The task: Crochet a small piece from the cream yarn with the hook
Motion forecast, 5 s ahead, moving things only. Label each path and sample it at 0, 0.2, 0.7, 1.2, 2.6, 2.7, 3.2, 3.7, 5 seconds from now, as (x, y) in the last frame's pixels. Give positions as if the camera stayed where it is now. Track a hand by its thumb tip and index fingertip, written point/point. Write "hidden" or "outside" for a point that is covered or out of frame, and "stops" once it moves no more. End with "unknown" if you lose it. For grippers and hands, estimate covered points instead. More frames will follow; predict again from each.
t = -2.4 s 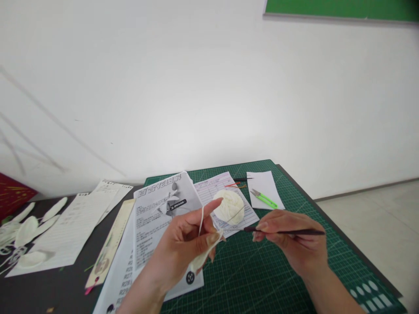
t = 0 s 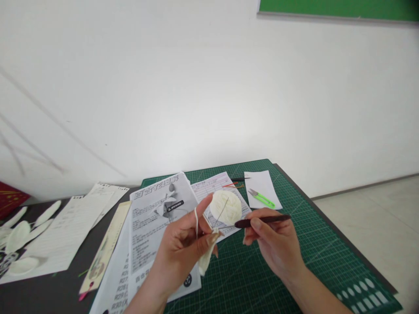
dark-handled crochet hook: (254, 222) (253, 221) (252, 223) (256, 223) (255, 217) (257, 217) (269, 251) (259, 224) (266, 238)
small cream crocheted piece: (206, 256) (208, 253) (210, 252) (209, 253) (212, 257) (213, 257) (219, 256) (215, 263) (218, 266)
left hand: (220, 233)/(214, 197) (221, 231)/(212, 195) (221, 231)/(209, 195) (218, 230)/(204, 192) (230, 243)/(229, 238) (230, 238)/(230, 232) (219, 228)/(220, 206) (228, 241)/(229, 209) (226, 238)/(225, 204)
right hand: (253, 220)/(250, 218) (250, 219)/(249, 219) (251, 219)/(250, 223) (256, 224)/(251, 219) (254, 201)/(255, 219) (256, 204)/(258, 221) (254, 247)/(249, 249) (255, 209)/(260, 230) (258, 232)/(260, 251)

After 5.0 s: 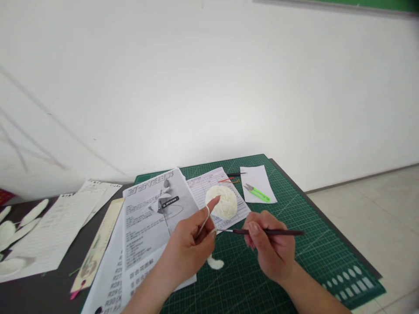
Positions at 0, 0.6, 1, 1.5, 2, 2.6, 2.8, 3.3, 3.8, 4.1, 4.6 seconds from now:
dark-handled crochet hook: (259, 232) (256, 246) (259, 251) (250, 223) (232, 227) (229, 230) (249, 220) (253, 227) (248, 222) (244, 222) (246, 232)
small cream crocheted piece: (212, 261) (220, 259) (224, 264) (220, 279) (207, 289) (199, 289) (210, 258) (216, 236) (214, 242) (213, 241) (210, 243)
left hand: (220, 232)/(219, 199) (215, 233)/(219, 204) (215, 242)/(226, 206) (222, 255)/(232, 211) (218, 266)/(228, 215) (213, 261)/(221, 211) (214, 230)/(214, 197) (208, 226)/(213, 198) (208, 222)/(198, 198) (207, 222)/(195, 195) (210, 222)/(194, 192)
right hand: (251, 226)/(254, 245) (243, 242)/(242, 256) (247, 244)/(249, 262) (248, 207)/(257, 225) (230, 209)/(239, 227) (231, 210)/(235, 228) (251, 211)/(248, 224) (258, 223)/(250, 227) (250, 221)/(243, 218) (247, 225)/(245, 223) (246, 238)/(241, 247)

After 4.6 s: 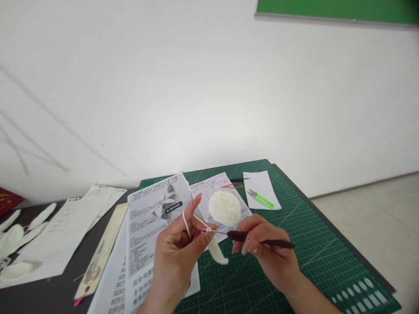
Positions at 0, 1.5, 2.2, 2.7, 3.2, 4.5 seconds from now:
dark-handled crochet hook: (251, 239) (255, 257) (255, 257) (250, 247) (241, 230) (243, 222)
small cream crocheted piece: (215, 249) (219, 253) (219, 253) (217, 253) (216, 248) (218, 240)
left hand: (215, 228)/(199, 198) (215, 233)/(194, 200) (216, 234)/(193, 202) (214, 232)/(193, 201) (216, 226)/(200, 197) (202, 212)/(208, 197)
right hand: (251, 246)/(246, 254) (270, 279)/(241, 283) (263, 272)/(239, 279) (252, 261)/(241, 259) (248, 235)/(241, 226) (247, 222)/(239, 217)

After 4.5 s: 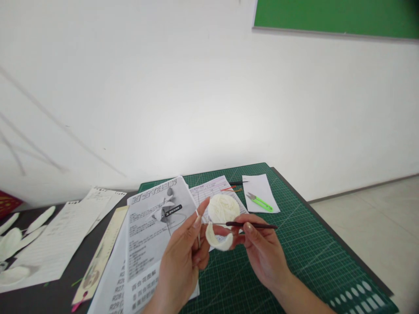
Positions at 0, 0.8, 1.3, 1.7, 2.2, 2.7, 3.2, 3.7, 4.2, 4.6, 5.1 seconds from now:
dark-handled crochet hook: (242, 225) (243, 229) (247, 236) (248, 240) (239, 267) (248, 258) (234, 263) (239, 273) (248, 266) (248, 258) (252, 253)
small cream crocheted piece: (217, 243) (219, 242) (215, 240) (217, 243) (218, 246) (217, 247) (216, 245) (215, 262) (212, 268) (207, 268) (204, 271)
left hand: (203, 215)/(208, 200) (213, 229)/(216, 213) (215, 223)/(215, 206) (215, 224)/(205, 197) (217, 226)/(203, 201) (215, 225)/(198, 197) (213, 227)/(198, 199) (213, 235)/(201, 202) (211, 239)/(200, 204) (207, 237)/(201, 203) (208, 241)/(205, 206)
right hand: (246, 225)/(238, 220) (246, 233)/(239, 226) (245, 240)/(237, 236) (243, 243)/(236, 237) (233, 270)/(223, 257) (237, 257)/(230, 253) (228, 265)/(216, 255) (236, 271)/(226, 267) (238, 268)/(231, 257) (241, 260)/(239, 254) (245, 258)/(244, 248)

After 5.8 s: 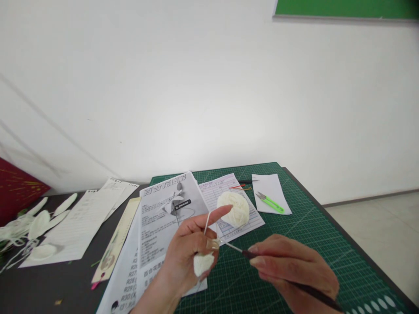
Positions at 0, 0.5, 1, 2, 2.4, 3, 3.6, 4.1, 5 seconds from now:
dark-handled crochet hook: (276, 272) (273, 245) (284, 265) (272, 276) (272, 247) (263, 231) (251, 227) (246, 226) (247, 232)
small cream crocheted piece: (204, 261) (210, 267) (209, 267) (229, 253) (233, 249) (232, 245) (230, 242) (222, 231) (220, 230)
left hand: (218, 246)/(230, 209) (221, 254)/(235, 215) (223, 254)/(239, 219) (224, 230)/(223, 199) (224, 235)/(217, 199) (223, 238)/(215, 203) (221, 241)/(215, 211) (213, 231)/(205, 206) (210, 229)/(204, 202)
right hand: (261, 274)/(257, 267) (268, 248)/(263, 242) (271, 266)/(266, 261) (262, 268)/(253, 263) (261, 250)/(264, 242) (262, 234)/(259, 226) (261, 225)/(258, 222) (253, 229)/(257, 228) (251, 237)/(243, 229)

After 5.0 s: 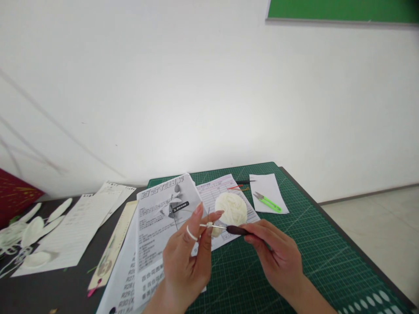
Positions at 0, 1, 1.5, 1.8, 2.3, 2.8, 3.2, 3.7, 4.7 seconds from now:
dark-handled crochet hook: (244, 232) (243, 233) (246, 232) (247, 233) (247, 238) (242, 229) (244, 231) (245, 236) (246, 241)
small cream crocheted piece: (216, 230) (216, 245) (217, 252) (214, 261) (196, 261) (195, 256) (194, 258) stops
left hand: (207, 230)/(200, 204) (205, 234)/(199, 199) (208, 235)/(203, 202) (208, 235)/(199, 200) (209, 239)/(210, 198) (207, 235)/(209, 198) (207, 240)/(211, 201) (206, 245)/(214, 204) (207, 245)/(216, 204)
right hand: (248, 237)/(240, 229) (249, 237)/(242, 235) (253, 236)/(247, 233) (258, 237)/(251, 234) (258, 240)/(252, 238) (257, 231)/(250, 228) (257, 231)/(251, 231) (257, 233)/(255, 239) (253, 241)/(257, 251)

